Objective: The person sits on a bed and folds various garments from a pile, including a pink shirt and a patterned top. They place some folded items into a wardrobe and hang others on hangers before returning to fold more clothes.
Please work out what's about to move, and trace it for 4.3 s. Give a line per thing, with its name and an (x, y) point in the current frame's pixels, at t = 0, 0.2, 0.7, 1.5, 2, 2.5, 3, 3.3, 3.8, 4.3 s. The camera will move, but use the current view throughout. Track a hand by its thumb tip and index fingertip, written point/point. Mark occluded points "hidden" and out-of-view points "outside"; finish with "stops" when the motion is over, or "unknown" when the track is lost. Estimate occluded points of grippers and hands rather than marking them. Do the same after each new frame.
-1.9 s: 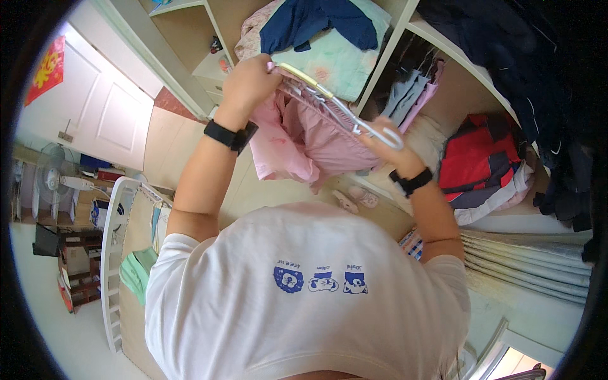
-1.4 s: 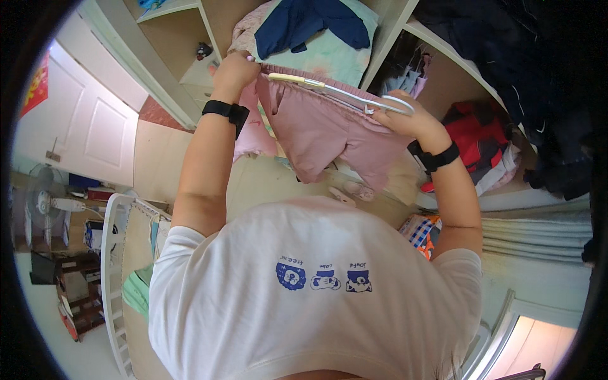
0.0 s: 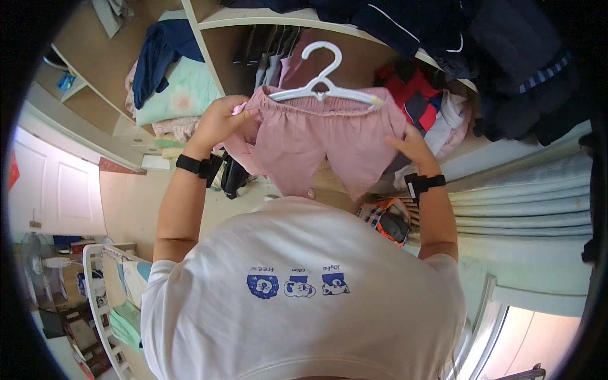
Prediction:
dusty pink pants: (323, 138) (327, 135) (355, 120) (328, 99) (323, 76) stops
white hanger with yellow tips: (321, 88) (328, 88) (365, 66) (340, 42) stops
light pink T-shirt: (239, 147) (241, 154) (226, 179) (225, 183) (234, 172) (221, 173) (196, 188) (197, 170) (191, 176) (189, 173)
left hand: (255, 113)/(252, 108) (254, 115)/(257, 104) (223, 108)/(213, 110) (204, 143)/(202, 142) (222, 134)/(222, 123) (198, 152)/(197, 144) (181, 159)/(179, 151) (177, 158)/(176, 151) (174, 160)/(174, 153) (169, 154)/(168, 145)
right hand: (388, 132)/(389, 114) (394, 114)/(385, 104) (393, 91)/(388, 92) (340, 71)/(356, 68) (238, 151)/(239, 150) (242, 79)/(240, 64) (254, 61)/(257, 55) (260, 56)/(264, 58) (253, 47)/(252, 51) (248, 80)/(253, 83)

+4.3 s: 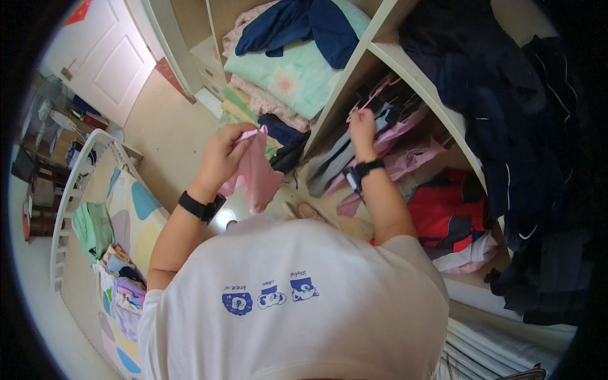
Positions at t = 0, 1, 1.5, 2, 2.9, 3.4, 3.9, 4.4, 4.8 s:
light pink T-shirt: (257, 171) (259, 198) (261, 200) (274, 200) (298, 209) (321, 206) (349, 230) (373, 211) (403, 208)
pink hanger: (374, 96) (364, 156) (363, 142) (309, 159) (319, 169) (313, 156) (364, 202) (416, 185) (427, 175)
left hand: (249, 138)/(253, 129) (270, 152)/(277, 140) (236, 164)/(241, 150) (243, 161)/(241, 151) (285, 180)/(288, 164) (282, 164)/(281, 152) (340, 199)/(345, 189) (314, 164)/(321, 144) (320, 186)/(325, 176)
right hand: (353, 111)/(354, 115) (313, 169)/(304, 164) (318, 170)/(303, 167) (327, 177)/(327, 169) (333, 181)/(332, 171) (381, 187)/(379, 178) (384, 219)/(385, 214) (423, 214)/(421, 216) (425, 196)/(422, 196)

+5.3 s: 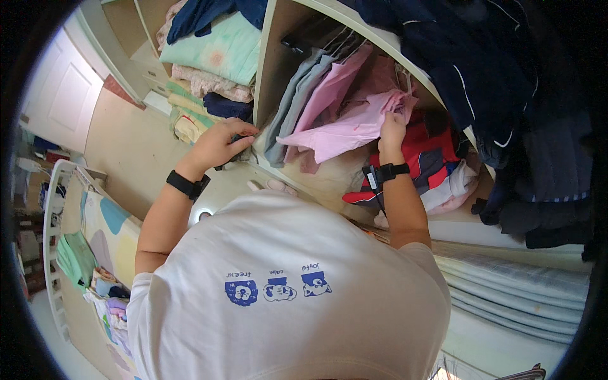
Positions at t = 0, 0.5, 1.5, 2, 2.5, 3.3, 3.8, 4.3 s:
dusty pink pants: (375, 81) (375, 81) (375, 81) (374, 182) (360, 167) (334, 139) (323, 146) (323, 146)
light pink T-shirt: (351, 128) (363, 101) (384, 116) (420, 152) (394, 141) (346, 95) (345, 93) (360, 97)
pink hanger: (406, 87) (397, 65) (429, 99) (457, 138) (423, 117) (371, 57) (379, 61) (379, 61)
left hand: (251, 140)/(254, 131) (227, 151)/(228, 144) (235, 150)/(237, 144) (260, 149)/(263, 143) (261, 152)/(262, 145) (232, 161)/(233, 154) (221, 163)/(222, 157) (225, 159)/(226, 153)
right hand: (387, 110)/(383, 113) (406, 71)/(412, 70) (429, 110)/(433, 116) (449, 147)/(455, 144) (415, 134)/(421, 136) (366, 55)/(378, 51) (360, 86)/(382, 91) (380, 121)/(383, 121)

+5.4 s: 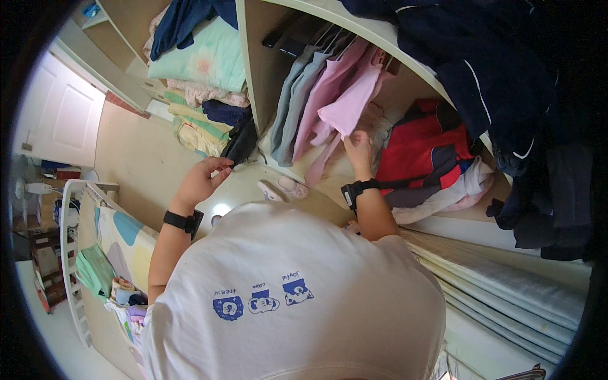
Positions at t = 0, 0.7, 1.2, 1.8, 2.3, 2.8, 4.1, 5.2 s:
light pink T-shirt: (353, 100) (349, 87) (348, 99) stops
left hand: (227, 171)/(230, 165) (219, 183)/(220, 177) (218, 208)/(217, 205) (202, 234)/(203, 232) (183, 187)/(184, 185) (174, 135)/(176, 134) (181, 227)/(185, 225) (150, 238)/(154, 239)
right hand: (345, 134)/(357, 130) (321, 108)/(332, 101) (312, 203)/(315, 208) (290, 215)/(291, 214) (288, 184)/(290, 180) (267, 182)/(270, 180) (194, 254)/(198, 252) (189, 315)/(192, 328)

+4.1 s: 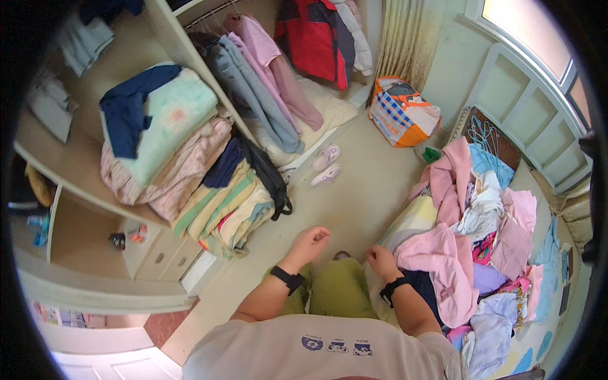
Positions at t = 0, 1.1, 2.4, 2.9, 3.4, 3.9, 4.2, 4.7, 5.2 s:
pink fleece top: (442, 266) (443, 256) (383, 302) stops
folded pink garment: hidden hidden (456, 265) (442, 255) (436, 257) (437, 257) (436, 259) (437, 260) (446, 263)
left hand: (326, 239)/(326, 235) (327, 302)/(332, 296) (320, 311)/(331, 298) (325, 308)/(335, 296) (326, 307)/(337, 294) (323, 309)/(333, 295) (320, 310)/(330, 296) stops
right hand: (370, 256)/(369, 252) (449, 285)/(468, 277) (434, 286)/(445, 275) (441, 275)/(451, 263) (435, 278)/(445, 266) (439, 278)/(444, 270) (442, 277)/(444, 270) (440, 277)/(443, 268) (456, 336)/(477, 320)

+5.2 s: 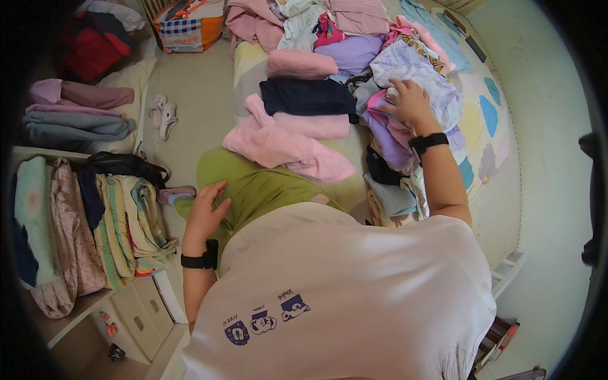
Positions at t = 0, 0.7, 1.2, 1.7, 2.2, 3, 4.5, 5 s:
bunch of purple and pastel clothes: (410, 104) (404, 111) (411, 84) (403, 105) (415, 69) (407, 79) (406, 83) (404, 88)
right hand: (383, 110)/(386, 82) (405, 118)/(410, 89) (428, 95)/(424, 82) (396, 140)/(388, 116) (432, 94)/(435, 67) (420, 99)/(414, 73) (427, 103)/(424, 96) (408, 143)/(404, 124)

